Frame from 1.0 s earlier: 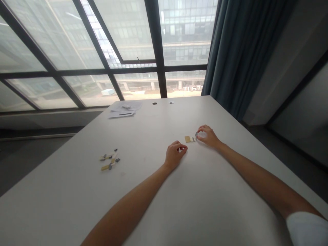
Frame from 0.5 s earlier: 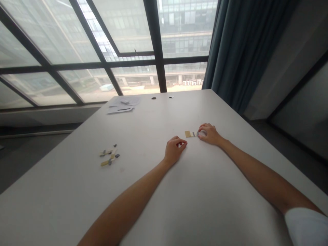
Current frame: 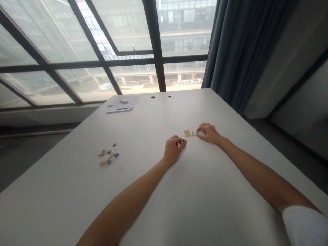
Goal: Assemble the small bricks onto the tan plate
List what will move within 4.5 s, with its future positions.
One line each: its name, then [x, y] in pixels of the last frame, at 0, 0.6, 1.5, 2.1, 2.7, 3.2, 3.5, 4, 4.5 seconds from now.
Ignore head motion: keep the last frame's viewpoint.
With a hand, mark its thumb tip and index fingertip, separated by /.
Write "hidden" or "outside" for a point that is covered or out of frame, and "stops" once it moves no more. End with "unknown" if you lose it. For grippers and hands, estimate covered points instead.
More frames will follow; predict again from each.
right hand: [198, 134]/[197, 132] [198, 135]/[198, 133] [198, 134]/[198, 133] [198, 134]/[197, 133] [198, 134]/[197, 133] [201, 132]/[198, 133] [201, 132]/[198, 133] [200, 131]/[197, 133] [204, 125]/[201, 127]

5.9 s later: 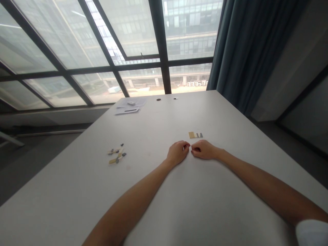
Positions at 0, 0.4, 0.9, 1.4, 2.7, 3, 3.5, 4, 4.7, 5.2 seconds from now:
small tan brick: [120, 155] [120, 155] [120, 155] [120, 155] [120, 155] [120, 155] [120, 156] [120, 157] [130, 147] [163, 157]
left hand: [187, 147]/[190, 147] [187, 147]/[191, 147] [187, 147]/[191, 147] [187, 147]/[191, 147] [185, 141]/[189, 139] [173, 130]/[178, 129] [126, 144]/[125, 143] [123, 157]/[117, 156] [131, 148]/[128, 146] [164, 156]/[159, 157]

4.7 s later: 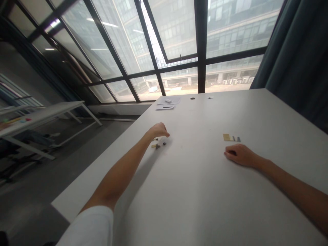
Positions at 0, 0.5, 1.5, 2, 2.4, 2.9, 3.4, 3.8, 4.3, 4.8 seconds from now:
small tan brick: [167, 136] [194, 150] [217, 145] [220, 147] stops
left hand: [167, 137]/[165, 135] [194, 150]/[189, 150] [216, 148]/[216, 143] [218, 149]/[218, 145] stops
right hand: [225, 153]/[234, 157] [225, 153]/[232, 157] [225, 152]/[223, 149] stops

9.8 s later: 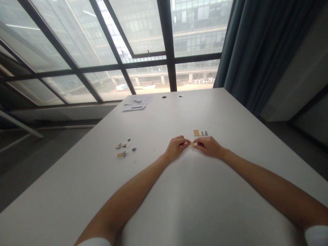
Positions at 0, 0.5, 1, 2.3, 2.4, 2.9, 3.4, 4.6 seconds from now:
small tan brick: [192, 143] [192, 145] [192, 145] [192, 144] [192, 144] [194, 144] [210, 125] [209, 133]
right hand: [195, 146]/[194, 145] [195, 147]/[193, 144] [195, 147]/[194, 145] [195, 147]/[193, 144] [195, 147]/[193, 144] [196, 147]/[194, 144] [210, 127]/[210, 125] [210, 134]/[210, 133]

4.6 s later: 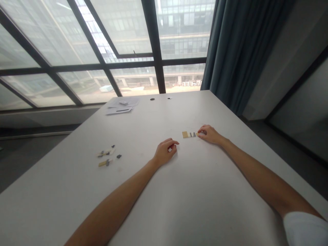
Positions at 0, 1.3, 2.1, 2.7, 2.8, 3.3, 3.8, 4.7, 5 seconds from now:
right hand: [199, 135]/[198, 134] [200, 135]/[199, 135] [199, 135]/[199, 135] [199, 135]/[199, 135] [199, 134]/[199, 135] [198, 124]/[196, 128] [183, 148]/[187, 152] stops

